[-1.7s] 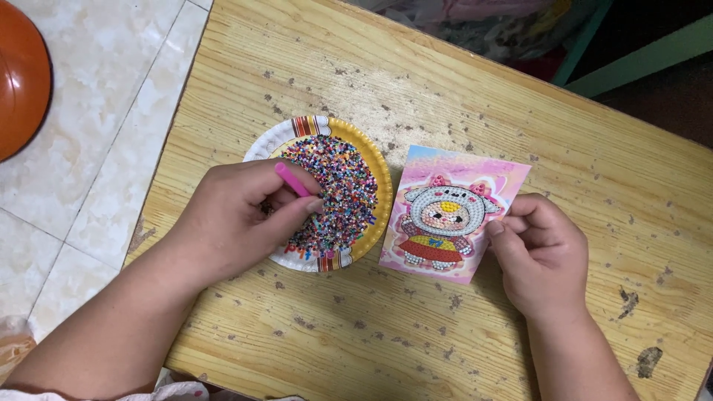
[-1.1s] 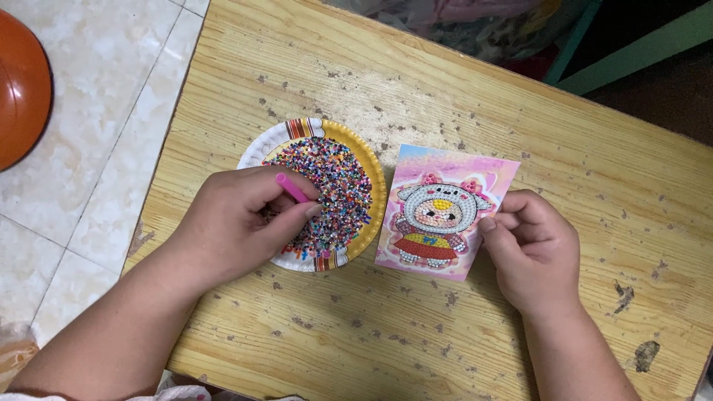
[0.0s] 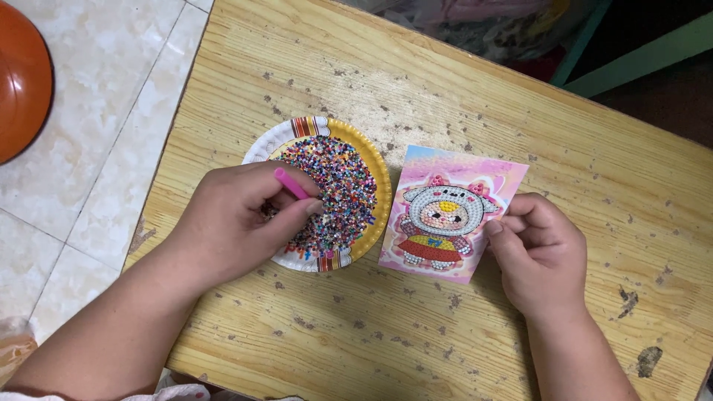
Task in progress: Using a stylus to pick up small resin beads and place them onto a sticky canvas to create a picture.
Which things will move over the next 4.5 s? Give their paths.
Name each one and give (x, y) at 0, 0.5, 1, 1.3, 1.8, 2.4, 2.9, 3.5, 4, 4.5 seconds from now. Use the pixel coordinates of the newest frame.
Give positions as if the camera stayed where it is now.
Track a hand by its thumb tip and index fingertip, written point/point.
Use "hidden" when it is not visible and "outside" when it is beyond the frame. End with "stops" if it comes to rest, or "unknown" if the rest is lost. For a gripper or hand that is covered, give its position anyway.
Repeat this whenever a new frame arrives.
pink stylus pen: (296, 188) (287, 177) (315, 201) (411, 250) (420, 247) (418, 242) (332, 162) (326, 256) (319, 138) (315, 142)
left hand: (316, 206)/(314, 205) (311, 195)/(311, 190) (343, 216)/(346, 209) (438, 256)/(448, 238) (442, 251)/(452, 235) (440, 247)/(449, 231) (361, 172)/(357, 196) (311, 269)/(292, 259) (337, 160)/(304, 191) (334, 145)/(328, 172)
right hand: (492, 223)/(495, 216) (490, 223)/(490, 215) (484, 222)/(482, 214) (483, 220)/(479, 214) (481, 220)/(482, 219) (482, 219)/(481, 221) (483, 217)/(480, 214) (487, 220)/(484, 210) (489, 221)/(488, 210) (491, 221)/(492, 215)

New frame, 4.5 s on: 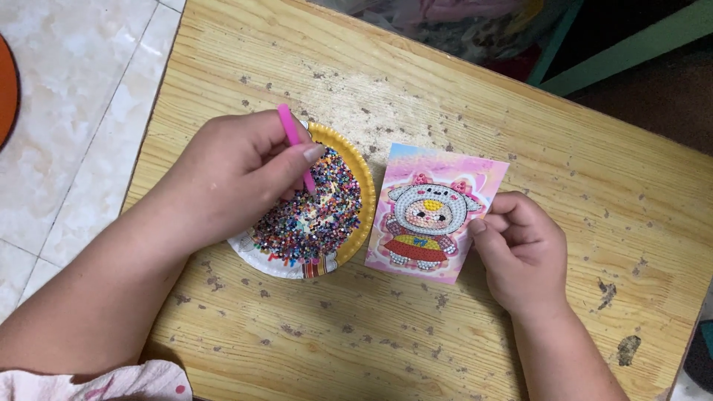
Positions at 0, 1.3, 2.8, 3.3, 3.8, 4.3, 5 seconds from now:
pink stylus pen: (297, 148) (307, 162) (404, 262) (405, 261) (393, 252) (282, 120) (304, 169)
left hand: (317, 151)/(312, 179) (326, 170)/(293, 196) (404, 266)/(429, 246) (407, 264)/(424, 250) (404, 254)/(426, 234) (298, 140)/(304, 133) (305, 197)/(286, 201)

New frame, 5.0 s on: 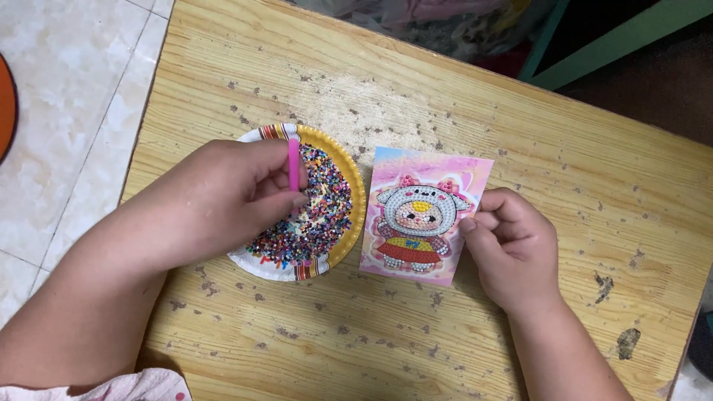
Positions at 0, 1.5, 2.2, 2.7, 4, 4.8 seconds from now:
pink stylus pen: (294, 173) (307, 187) (308, 189) (307, 189) (391, 265) (388, 270)
left hand: (296, 201)/(277, 205) (311, 213)/(279, 214) (307, 216)/(283, 216) (303, 216)/(278, 218) (386, 260)/(413, 252) (379, 263)/(411, 258)

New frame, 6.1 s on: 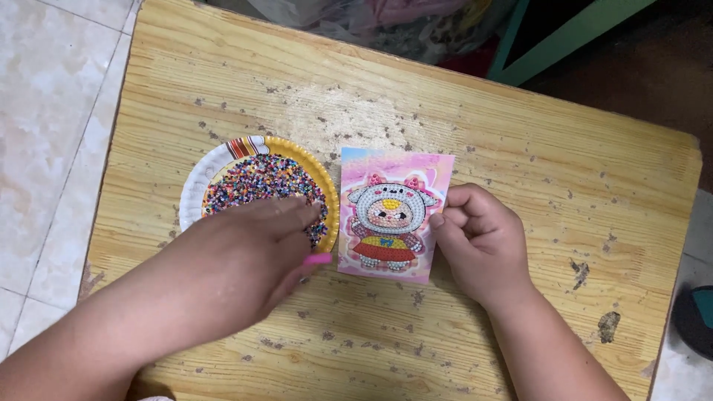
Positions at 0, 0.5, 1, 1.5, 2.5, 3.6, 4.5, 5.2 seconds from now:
pink stylus pen: (306, 261) (250, 194) (263, 176) (278, 195) (281, 195) (361, 258) (338, 244) (322, 223)
left hand: (322, 268)/(309, 246) (271, 202)/(249, 219) (285, 176)/(285, 200) (298, 195)/(265, 219) (304, 204)/(269, 221) (358, 265)/(381, 247) (346, 247)/(362, 232) (329, 227)/(310, 222)

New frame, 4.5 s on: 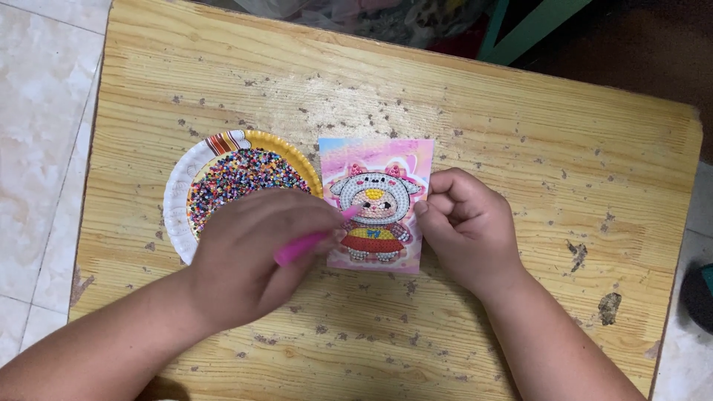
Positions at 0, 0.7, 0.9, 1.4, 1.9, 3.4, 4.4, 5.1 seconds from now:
pink stylus pen: (316, 236) (304, 216) (305, 245) (242, 166) (25, 84) (159, 106) (185, 152) (150, 166)
pink cartoon diamond-painting card: (375, 205) (377, 209) (376, 209) (378, 215) (375, 231) (387, 194) stops
left hand: (325, 239)/(342, 223) (310, 219)/(292, 216) (312, 252)/(278, 254) (246, 174)/(252, 177) (37, 76)/(84, 98) (160, 83)/(191, 115) (222, 169)/(236, 158) (128, 105)/(213, 134)
right hand: (418, 201)/(415, 201) (422, 203)/(414, 199) (420, 203)/(412, 199) (421, 211)/(413, 203) (417, 228)/(412, 217) (433, 183)/(426, 189) (439, 179)/(435, 187) (439, 181)/(435, 188)

